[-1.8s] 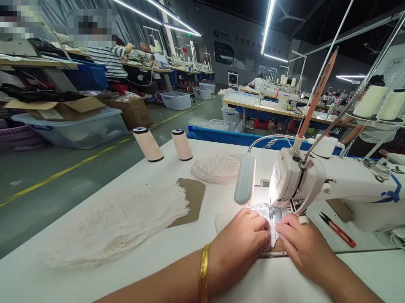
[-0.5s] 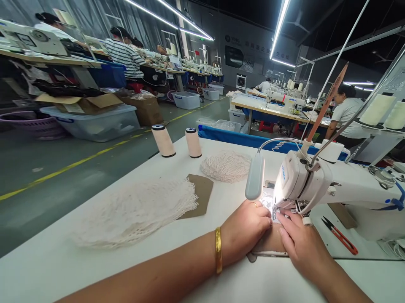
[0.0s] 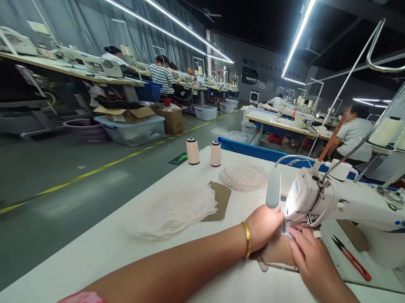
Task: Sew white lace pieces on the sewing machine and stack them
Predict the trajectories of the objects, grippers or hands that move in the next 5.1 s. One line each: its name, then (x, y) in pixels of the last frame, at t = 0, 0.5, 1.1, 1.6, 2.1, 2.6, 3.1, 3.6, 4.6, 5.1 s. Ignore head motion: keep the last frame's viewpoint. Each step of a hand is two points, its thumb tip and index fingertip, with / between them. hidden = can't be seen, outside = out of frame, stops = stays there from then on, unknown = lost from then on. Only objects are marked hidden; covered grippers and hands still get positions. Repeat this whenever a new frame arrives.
white lace piece: (283, 215) (252, 171) (243, 176) stops
white lace piece: hidden hidden hidden (202, 208) (272, 273) (285, 282) (281, 280) stops
left hand: (282, 223)/(279, 230) (257, 157)/(254, 156) (226, 168)/(221, 166) (199, 219)/(190, 221) (261, 231)/(259, 240) (286, 278)/(274, 257) (290, 256)/(281, 255) (288, 250)/(284, 259) (286, 248)/(287, 258) (285, 247)/(289, 257)

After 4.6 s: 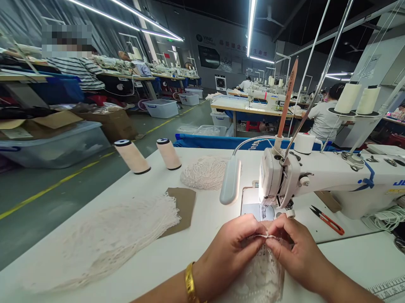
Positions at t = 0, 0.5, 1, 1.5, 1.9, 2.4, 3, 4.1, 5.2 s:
white lace piece: (262, 267) (262, 267) (265, 268) (263, 270) (267, 288) (265, 271) (264, 263) (268, 251) (263, 223)
left hand: (263, 236)/(267, 245) (262, 236)/(268, 244) (268, 241)/(271, 242) (265, 241)/(264, 248) (274, 283)/(272, 285) (259, 234)/(260, 241) (262, 232)/(259, 244) (261, 249)/(260, 241) (266, 237)/(258, 240)
right hand: (269, 242)/(269, 243) (269, 242)/(271, 242) (269, 239)/(271, 244) (266, 242)/(267, 241) (272, 274)/(281, 273) (270, 228)/(272, 234) (273, 232)/(264, 234) (278, 227)/(269, 224) (277, 216)/(276, 226)

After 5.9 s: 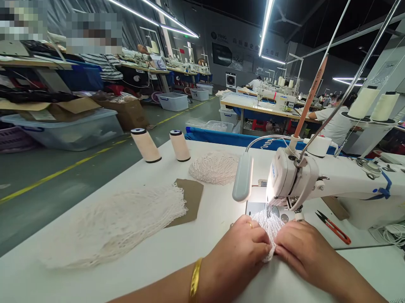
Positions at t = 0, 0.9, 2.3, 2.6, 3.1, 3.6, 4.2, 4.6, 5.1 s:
white lace piece: (270, 229) (269, 221) (266, 213) (264, 207) (264, 200) (264, 198) (267, 243) (270, 240) (271, 233)
left hand: (268, 251)/(272, 265) (273, 220)/(261, 236) (261, 230)/(270, 236) (261, 221)/(267, 229) (264, 218)/(266, 225) (262, 217)/(265, 222) (258, 227)/(256, 239) (266, 239)/(263, 251) (265, 226)/(265, 235)
right hand: (275, 245)/(285, 257) (280, 224)/(273, 223) (289, 233)/(272, 233) (289, 231)/(271, 226) (287, 227)/(270, 214) (287, 226)/(271, 214) (287, 235)/(275, 243) (284, 239)/(272, 246) (291, 233)/(273, 230)

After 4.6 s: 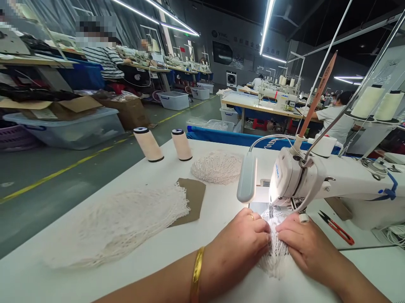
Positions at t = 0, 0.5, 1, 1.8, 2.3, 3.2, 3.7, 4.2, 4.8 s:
white lace piece: (273, 240) (274, 234) (271, 222) (267, 205) (266, 199) (201, 282) (251, 266) (260, 255) (264, 255)
left hand: (269, 239)/(266, 251) (268, 227)/(268, 235) (267, 245)/(270, 259) (266, 222)/(269, 232) unknown
right hand: (287, 239)/(275, 246) (294, 233)/(275, 230) (287, 246)/(278, 256) (290, 232)/(272, 227) (290, 228)/(272, 216) (243, 295)/(221, 280) (275, 249)/(267, 259) (282, 240)/(276, 245) (272, 236)/(273, 243)

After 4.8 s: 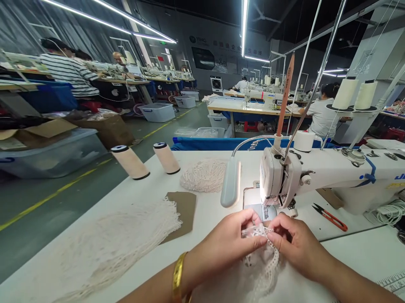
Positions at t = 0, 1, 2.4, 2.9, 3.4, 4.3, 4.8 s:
white lace piece: (261, 255) (259, 265) (262, 262) (263, 256) (260, 249) (266, 233) (266, 220)
left hand: (264, 237)/(258, 233) (266, 237)/(260, 253) (260, 226)/(260, 228) (261, 231)/(266, 240) (260, 223)/(261, 236) (267, 256)/(261, 251) (254, 227)/(260, 234)
right hand: (267, 236)/(269, 242) (268, 238)/(269, 238) (273, 223)/(274, 230) (277, 226)/(269, 234) (279, 222)/(270, 224) (282, 227)/(270, 228) (276, 222)/(275, 233)

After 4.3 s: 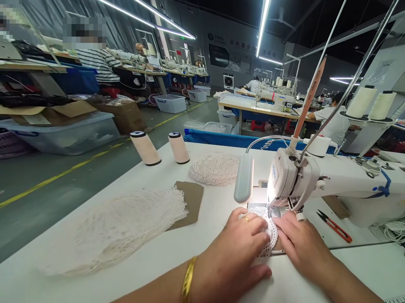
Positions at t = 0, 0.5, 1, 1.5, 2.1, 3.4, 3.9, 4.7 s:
white lace piece: (268, 234) (269, 220) (268, 218) (266, 221) (263, 212) (261, 201) (270, 246) (275, 235)
left hand: (268, 257)/(262, 251) (257, 226)/(263, 234) (257, 224)/(256, 234) (259, 240)/(268, 254) (262, 230)/(270, 239) (266, 222)/(268, 225) (260, 219)/(258, 227) (266, 234)/(273, 237)
right hand: (284, 230)/(273, 229) (279, 224)/(277, 235) (279, 221)/(279, 234) (281, 238)/(280, 250) (282, 230)/(273, 231) (281, 225)/(273, 223) (289, 218)/(290, 225) (286, 234)/(271, 234)

